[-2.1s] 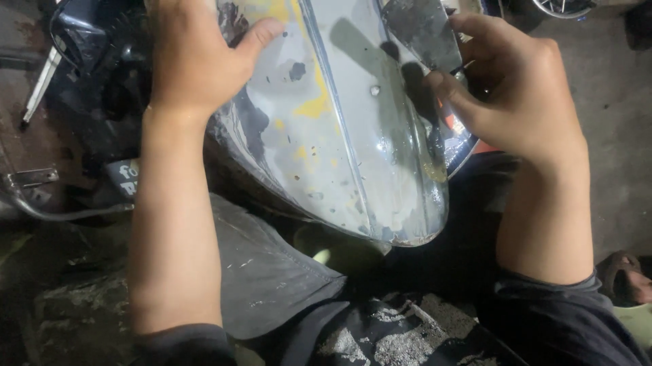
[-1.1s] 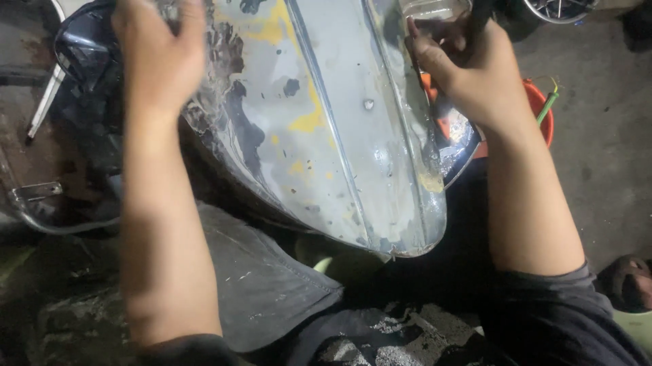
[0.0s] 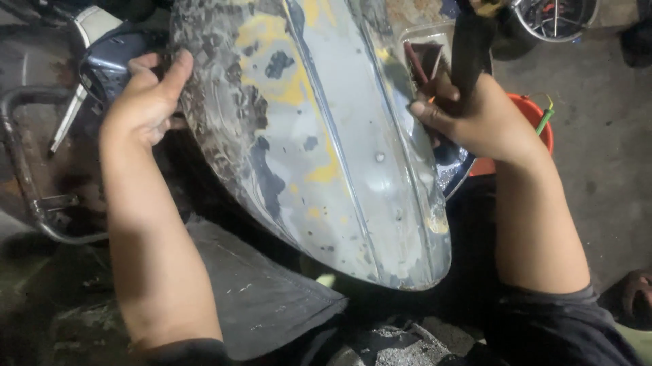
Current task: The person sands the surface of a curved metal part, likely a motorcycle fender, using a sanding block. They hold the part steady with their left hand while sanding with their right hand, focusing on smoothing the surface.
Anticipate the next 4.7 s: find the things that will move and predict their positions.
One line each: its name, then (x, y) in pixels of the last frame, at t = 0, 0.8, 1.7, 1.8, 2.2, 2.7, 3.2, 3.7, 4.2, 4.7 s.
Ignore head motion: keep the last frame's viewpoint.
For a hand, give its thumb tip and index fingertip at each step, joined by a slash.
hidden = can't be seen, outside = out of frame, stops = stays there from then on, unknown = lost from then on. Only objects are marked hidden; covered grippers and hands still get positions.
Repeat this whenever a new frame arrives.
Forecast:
curved metal fender with stripped paint: (304, 120) (286, 83) (275, 71) (274, 69) (273, 67) (275, 62) (280, 64) (278, 61) (278, 69) (275, 59)
scraper with dark gray handle: (469, 61) outside outside outside outside outside outside outside outside outside
left hand: (184, 51)/(161, 57) (181, 50)/(152, 41) (195, 66)/(163, 33) (199, 71)/(166, 36) (202, 73)/(174, 37) (208, 85)/(178, 30) (198, 41)/outside (207, 52)/(175, 1) (207, 59)/(176, 8) (200, 44)/(178, 4)
right hand: (415, 108)/(451, 105) (408, 102)/(437, 82) (402, 74)/(424, 57) (395, 59)/(418, 45) (394, 45)/(406, 36) (392, 33)/(411, 14) (368, 17)/outside outside outside outside

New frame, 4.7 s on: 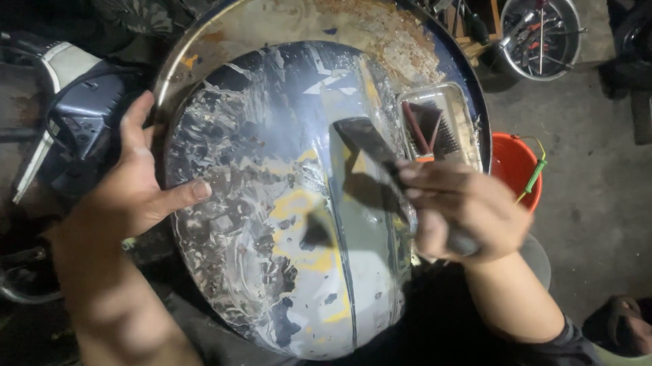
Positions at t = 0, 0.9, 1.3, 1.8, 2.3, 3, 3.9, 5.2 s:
scraper with dark gray handle: (392, 175) (460, 137) (464, 131) (459, 146) stops
folded dark red sandpaper: (422, 124) (422, 124) (422, 124) (416, 120) (351, 117) (350, 150) (357, 138) (363, 80)
left hand: (202, 187)/(146, 92) (201, 186)/(142, 96) (200, 185)/(141, 95) (197, 184)/(142, 98) (199, 184)/(141, 96) (200, 183)/(139, 92) (202, 183)/(139, 92) (202, 182)/(131, 93)
right hand: (438, 193)/(422, 200) (464, 175)/(459, 124) (454, 163)/(452, 120) (412, 144)/(413, 136) (363, 153)/(363, 127) (316, 252)/(350, 149) (323, 252)/(350, 142) (335, 196)/(343, 87)

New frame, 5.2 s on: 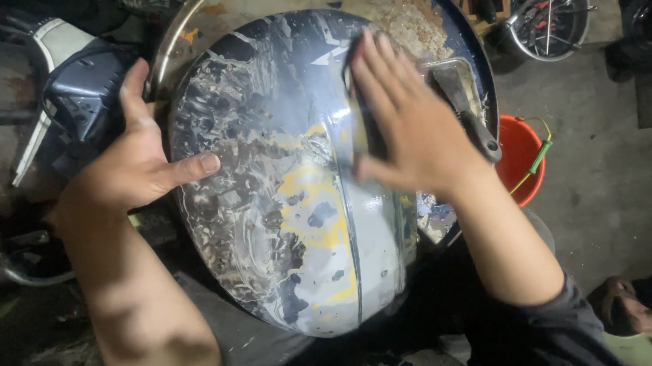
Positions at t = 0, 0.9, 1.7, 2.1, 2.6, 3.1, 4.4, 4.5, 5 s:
folded dark red sandpaper: (373, 53) (369, 77) (346, 61) (376, 144) (345, 46) (359, 85) (356, 77) (356, 117) (359, 119)
right hand: (347, 169)/(353, 58) (342, 193)/(345, 81) (318, 161)/(335, 47) (341, 255)/(361, 136) (310, 125)/(326, 32) (319, 179)/(342, 73) (326, 147)/(339, 66) (325, 201)/(349, 105) (321, 33)/(330, 33)

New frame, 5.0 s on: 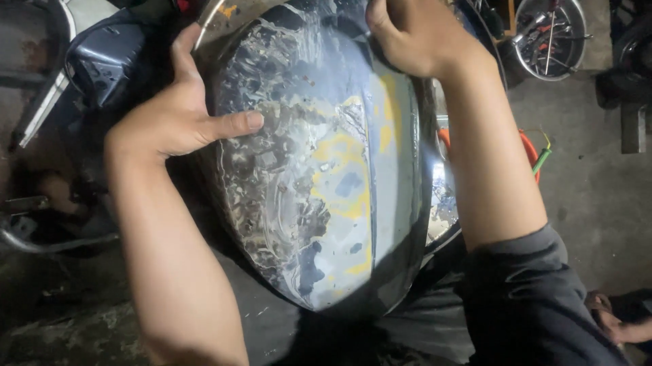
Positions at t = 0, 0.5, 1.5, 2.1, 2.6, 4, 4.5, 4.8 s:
folded dark red sandpaper: (399, 92) (402, 94) (376, 28) (384, 107) (378, 20) outside (402, 91) (371, 27)
right hand: (370, 10)/(372, 15) (359, 186)/(392, 88) (348, 89)/(356, 15) (354, 200)/(376, 100) (345, 89)/(361, 10) (346, 56)/outside (368, 181)/(386, 87) (362, 68)/(356, 22)

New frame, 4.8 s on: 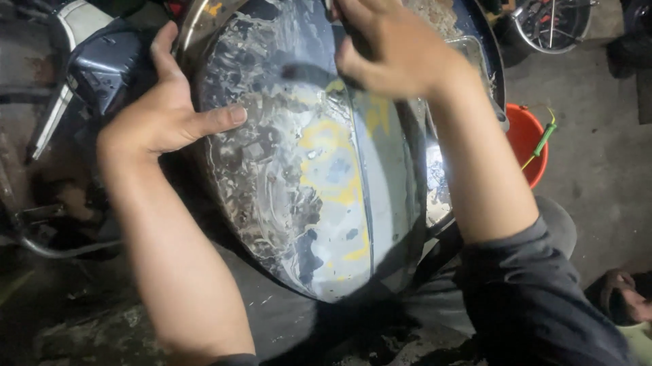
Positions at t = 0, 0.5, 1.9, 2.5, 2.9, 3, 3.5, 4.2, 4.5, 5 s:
folded dark red sandpaper: (346, 8) (380, 102) hidden (353, 24) (360, 14) (375, 69) (365, 43) (352, 8) (367, 22) (368, 5)
left hand: (241, 114)/(168, 27) (241, 116)/(176, 24) (241, 116)/(177, 25) (241, 118)/(186, 28) stops
right hand: (338, 50)/(333, 6) (343, 192)/(362, 99) unknown

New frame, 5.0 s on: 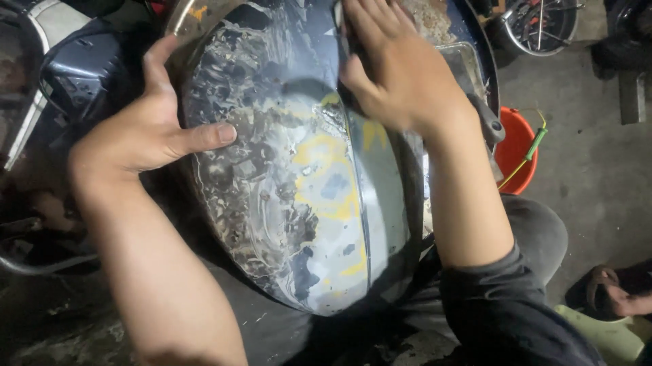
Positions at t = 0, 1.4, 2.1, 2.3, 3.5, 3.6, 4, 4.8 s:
folded dark red sandpaper: (367, 15) (392, 124) (391, 119) (382, 107) (354, 3) (365, 32) (375, 75) (375, 90)
right hand: (346, 61)/(348, 7) (349, 220)/(382, 121) (335, 218)/(377, 108) (337, 199)/(370, 98) (331, 70)/outside (337, 112)/(345, 25) (325, 171)/(363, 64) (341, 172)/(362, 78)

